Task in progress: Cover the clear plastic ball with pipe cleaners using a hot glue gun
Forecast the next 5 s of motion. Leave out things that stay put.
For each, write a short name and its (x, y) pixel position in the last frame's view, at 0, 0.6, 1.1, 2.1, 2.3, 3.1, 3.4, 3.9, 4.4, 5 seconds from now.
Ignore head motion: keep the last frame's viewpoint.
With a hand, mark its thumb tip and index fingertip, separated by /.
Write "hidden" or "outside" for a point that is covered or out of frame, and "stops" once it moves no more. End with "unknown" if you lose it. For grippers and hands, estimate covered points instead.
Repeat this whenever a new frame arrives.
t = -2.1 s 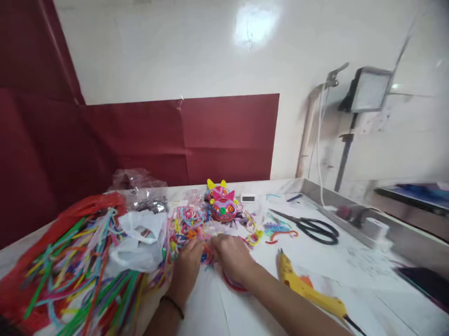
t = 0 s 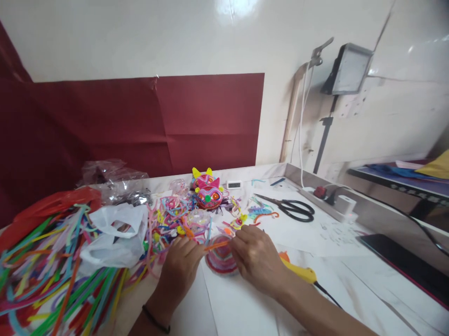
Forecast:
orange pipe cleaner: (217, 245) (215, 246) (217, 253) (216, 250) (220, 244) (219, 250) (216, 252) (210, 261) (209, 254) (209, 249)
left hand: (205, 250)/(205, 253) (206, 250)/(209, 247) (204, 250)/(208, 245) (196, 250)/(204, 244) (202, 248)/(205, 244) (208, 248)/(203, 265) (204, 247)/(206, 253) (210, 259)/(217, 254) (195, 234)/(202, 251) (191, 232)/(187, 253)
right hand: (234, 246)/(236, 257) (225, 240)/(229, 253) (229, 256)/(234, 273) (231, 253)/(240, 269) (234, 246)/(239, 262) (242, 246)/(233, 258) (231, 255)/(236, 266) (226, 262)/(219, 263) (232, 261)/(226, 271) (243, 257)/(230, 266)

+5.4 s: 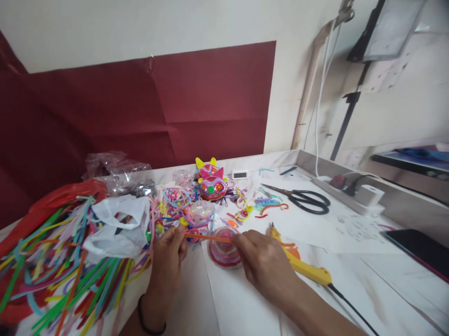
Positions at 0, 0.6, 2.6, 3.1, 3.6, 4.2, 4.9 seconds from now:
orange pipe cleaner: (210, 238) (211, 241) (201, 224) (204, 225) (203, 219) (164, 266) (210, 261)
right hand: (244, 244)/(234, 251) (233, 242)/(225, 244) (251, 226)/(241, 225) (252, 226)/(248, 234) (263, 218)/(255, 221) (263, 211)/(258, 214) (214, 276)/(215, 289)

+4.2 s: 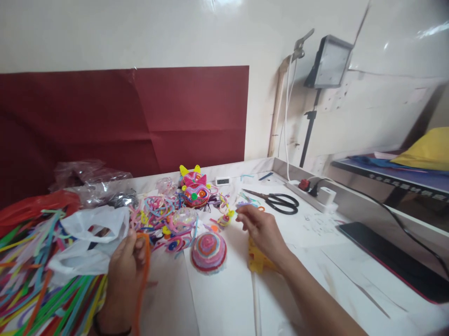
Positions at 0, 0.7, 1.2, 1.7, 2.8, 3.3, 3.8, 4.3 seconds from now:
orange pipe cleaner: (143, 278) (189, 266) (245, 215) (246, 214) (224, 235) (225, 234) (233, 230) (228, 231)
plastic ball wrapped in pipe cleaners: (208, 251) (208, 251) (211, 251) (204, 241) (200, 244) stops
left hand: (140, 227)/(136, 249) (167, 238)/(167, 254) (214, 269)/(205, 237) (209, 253)/(198, 229) (192, 248)/(185, 227) (207, 265)/(186, 227) (210, 267)/(188, 226) (206, 258)/(187, 227)
right hand: (240, 215)/(235, 218) (191, 279)/(194, 294) (238, 212)/(235, 221) (238, 213)/(237, 219) (208, 262)/(211, 261) (205, 263)/(206, 259) (214, 252)/(215, 251) (208, 261)/(209, 257)

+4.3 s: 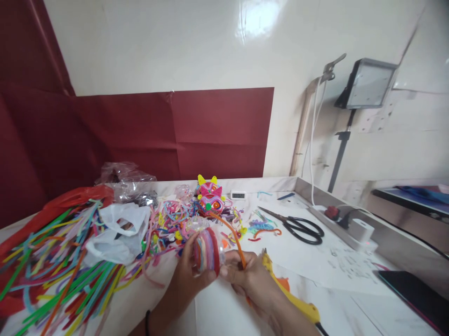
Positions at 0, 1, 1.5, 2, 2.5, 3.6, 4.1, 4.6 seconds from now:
orange pipe cleaner: (239, 246) (239, 247) (230, 255) (237, 251) (229, 255) (226, 291) (207, 303) (207, 303)
plastic ball wrapped in pipe cleaners: (209, 252) (209, 252) (202, 256) (206, 257) (203, 252) (173, 236) (192, 242) (202, 251)
yellow hot glue gun: (283, 287) (283, 287) (283, 287) (283, 287) (283, 287) (283, 287) (283, 287) (267, 281)
left hand: (214, 270)/(199, 234) (207, 266)/(196, 231) (210, 270)/(198, 234) (213, 281)/(199, 233) (211, 265)/(200, 234) (181, 235)/(170, 215) (197, 245)/(190, 225) (205, 254)/(201, 232)
right hand: (216, 272)/(217, 268) (215, 270)/(222, 265) (208, 286)/(214, 276) (215, 267)/(222, 265) (206, 279)/(219, 276) (221, 260)/(230, 242) (264, 299)/(251, 285) (286, 291)/(270, 277)

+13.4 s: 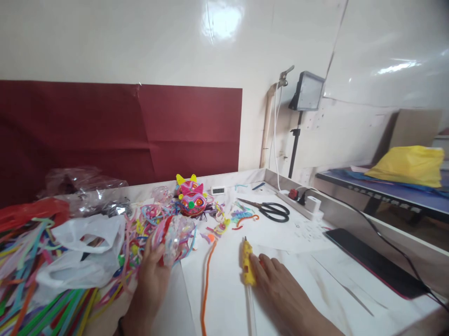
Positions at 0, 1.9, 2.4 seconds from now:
plastic ball wrapped in pipe cleaners: (174, 239) (171, 241) (149, 230)
yellow hot glue gun: (248, 264) (259, 276) (259, 276)
left hand: (165, 240)/(160, 223) (172, 241)/(163, 230) (155, 236)/(147, 227)

